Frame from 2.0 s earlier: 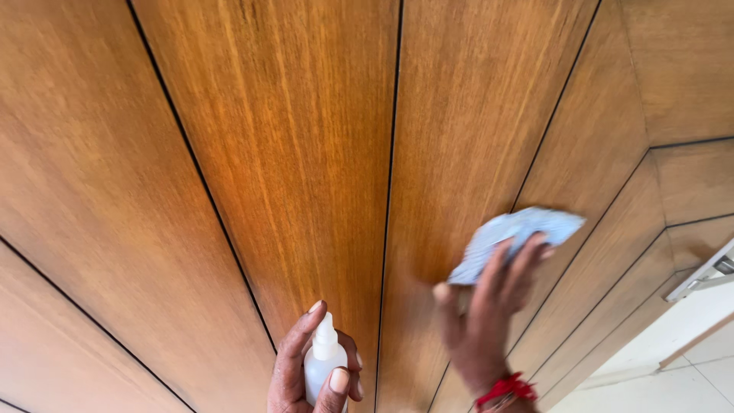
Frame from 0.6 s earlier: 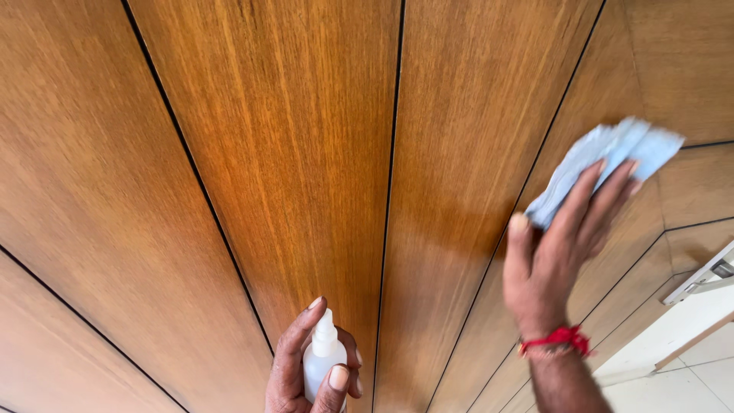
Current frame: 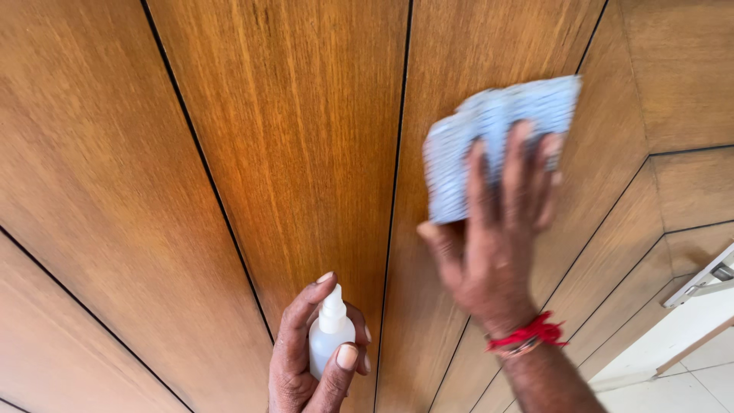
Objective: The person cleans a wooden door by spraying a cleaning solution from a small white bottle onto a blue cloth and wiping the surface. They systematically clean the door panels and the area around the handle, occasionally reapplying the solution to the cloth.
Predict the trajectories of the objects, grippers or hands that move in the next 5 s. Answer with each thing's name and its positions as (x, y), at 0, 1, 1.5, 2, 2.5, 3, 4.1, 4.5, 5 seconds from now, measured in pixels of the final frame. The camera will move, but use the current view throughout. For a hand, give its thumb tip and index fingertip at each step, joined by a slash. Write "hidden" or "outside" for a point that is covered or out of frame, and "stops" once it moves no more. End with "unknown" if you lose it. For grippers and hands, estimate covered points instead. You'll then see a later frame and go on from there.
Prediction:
blue striped cloth: (495, 143) (581, 130) (412, 197) (515, 239) (498, 109) (385, 269) (337, 170) (405, 259) (408, 158)
small white spray bottle: (331, 337) (317, 342) (356, 329) (374, 326) (354, 330) (268, 322) (233, 336) (223, 341) (218, 347)
left hand: (351, 345)/(329, 282) (337, 347)/(311, 284) (377, 333)/(346, 270) (394, 330)/(361, 264) (375, 335)/(340, 268) (293, 329)/(267, 256) (252, 345)/(235, 274) (240, 349)/(225, 277) (236, 355)/(223, 283)
right hand: (428, 229)/(486, 149) (495, 198)/(574, 131) (368, 281)/(399, 200) (447, 294)/(507, 235) (427, 207)/(473, 114) (324, 335)/(365, 264) (286, 265)/(321, 178) (333, 319)/(399, 254) (338, 240)/(395, 156)

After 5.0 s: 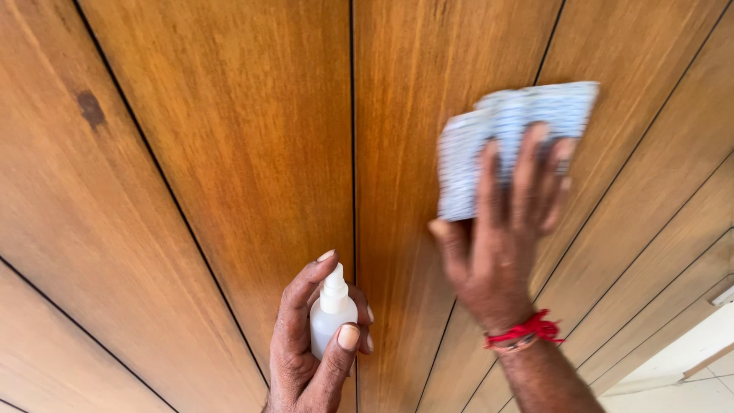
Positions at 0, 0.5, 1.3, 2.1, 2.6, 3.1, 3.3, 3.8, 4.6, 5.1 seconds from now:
blue striped cloth: (513, 146) (389, 266) (373, 267) (370, 270) (492, 209) (417, 169) (504, 163) (361, 211) (366, 211) (414, 259)
small white spray bottle: (333, 317) (306, 325) (272, 332) (265, 326) (256, 325) (261, 324) (250, 324) (249, 328) (255, 331) (248, 333)
left hand: (351, 324)/(330, 259) (324, 337)/(305, 268) (288, 341)/(279, 275) (283, 337)/(275, 274) (272, 337)/(265, 274) (279, 337)/(275, 273) (268, 335)/(260, 273) (267, 340)/(259, 276) (272, 341)/(266, 279) (264, 343)/(255, 281)
right hand: (437, 222)/(495, 144) (342, 330)/(374, 267) (321, 326)/(358, 266) (313, 324)/(352, 267) (425, 262)/(496, 209) (355, 254)/(403, 179) (427, 235)/(502, 171) (306, 288)/(344, 216) (316, 285)/(350, 216) (352, 314)/(414, 256)

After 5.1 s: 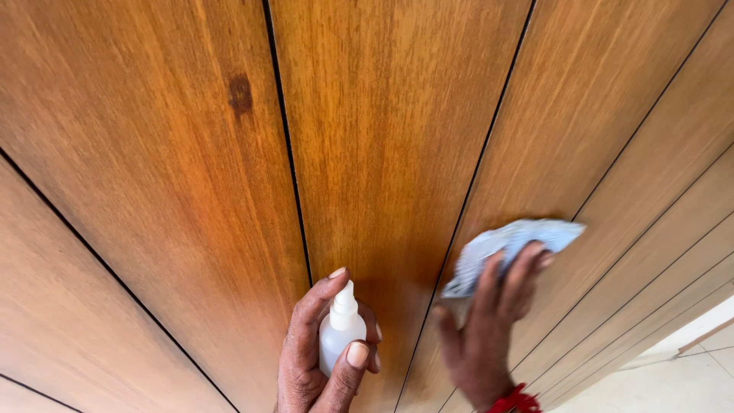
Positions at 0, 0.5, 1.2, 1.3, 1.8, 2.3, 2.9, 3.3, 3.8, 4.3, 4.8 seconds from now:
blue striped cloth: (507, 252) (631, 125) (546, 132) (617, 119) (460, 245) (622, 188) (604, 110) (500, 249) (545, 121) (367, 237) (503, 209)
small white spray bottle: (342, 333) (348, 336) (368, 335) (378, 334) (399, 332) (415, 346) (418, 382) (346, 369) (294, 368) (276, 369) (265, 373)
left hand: (361, 343)/(340, 278) (368, 347)/(347, 281) (388, 345)/(364, 275) (395, 345)/(371, 274) (421, 343)/(390, 275) (439, 353)/(405, 288) (444, 387)/(402, 316) (371, 375)/(341, 302) (319, 377)/(296, 303) (300, 378)/(278, 304) (288, 383)/(266, 309)
right hand: (439, 309)/(505, 249) (539, 204)/(620, 141) (470, 232)/(527, 149) (526, 205)/(603, 130) (409, 311)/(443, 248) (538, 253)/(606, 191) (502, 201)/(571, 117) (426, 309)/(488, 244) (447, 212)/(528, 130) (311, 318)/(345, 244) (417, 275)/(492, 206)

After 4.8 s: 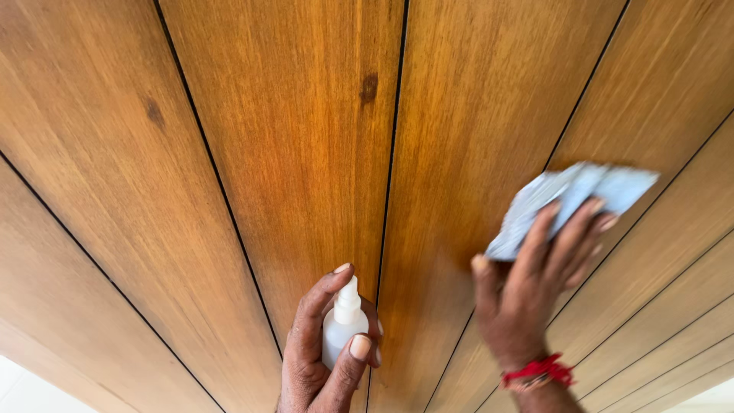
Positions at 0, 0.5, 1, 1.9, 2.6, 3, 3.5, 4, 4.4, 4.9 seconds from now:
blue striped cloth: (568, 206) (468, 134) (452, 257) (380, 243) (413, 248) (369, 149) (394, 266) (501, 152) (348, 266) (466, 161)
small white spray bottle: (344, 327) (344, 329) (328, 328) (268, 329) (244, 334) (254, 341) (276, 363) outside outside (175, 390)
left hand: (364, 337)/(346, 275) (365, 340)/(346, 276) (349, 339)/(330, 276) (287, 343)/(280, 279) (259, 347)/(259, 281) (270, 353)/(266, 285) (298, 371)/(285, 300) outside/(290, 347) outside/(288, 343) (198, 402)/(192, 320)
right hand: (479, 261)/(556, 204) (395, 231)/(447, 147) (386, 308)/(441, 248) (314, 301)/(363, 242) (336, 303)/(407, 242) (308, 241)/(353, 158) (332, 321)/(375, 259) (409, 219)/(476, 149) (302, 338)/(326, 268) (375, 223)/(457, 161)

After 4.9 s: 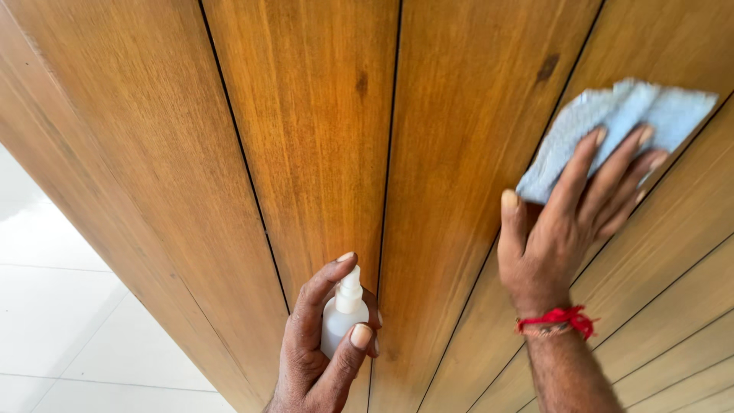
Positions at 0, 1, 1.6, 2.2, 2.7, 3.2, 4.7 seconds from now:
blue striped cloth: (610, 135) (486, 213) (581, 109) (431, 123) (399, 236) (523, 135) (397, 105)
small white spray bottle: (345, 317) (306, 296) (317, 300) (329, 302) (325, 304) (316, 302) (239, 270)
left hand: (367, 326)/(351, 263) (322, 307)/(317, 249) (335, 311)/(328, 253) (346, 313)/(338, 253) (343, 314)/(333, 254) (334, 315)/(325, 256) (251, 281)/(252, 225)
right hand: (506, 192)/(593, 138) (412, 258)/(485, 207) (479, 178)/(565, 118) (375, 211)/(414, 136) (347, 283)/(384, 232) (431, 194)/(508, 134) (332, 183)/(387, 111)

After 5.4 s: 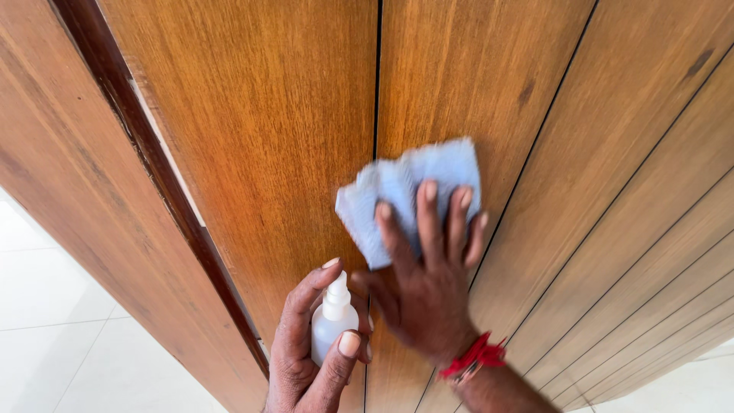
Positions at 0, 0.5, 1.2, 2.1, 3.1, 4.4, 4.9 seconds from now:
blue striped cloth: (411, 200) (475, 243) (526, 188) (484, 232) (368, 276) (385, 128) (302, 273)
small white spray bottle: (334, 324) (315, 333) (332, 345) (384, 390) (281, 375) (254, 396) (279, 393)
left hand: (353, 336)/(334, 271) (335, 342)/(316, 277) (354, 353)/(323, 286) (407, 390)/(365, 323) (307, 385)/(283, 310) (277, 403)/(255, 327) (304, 402)/(283, 322)
right hand: (361, 275)/(395, 207) (403, 298)/(463, 236) (449, 258)/(510, 188) (422, 297)/(466, 232) (316, 338)/(349, 273) (314, 221)/(368, 135) (280, 349)/(274, 285)

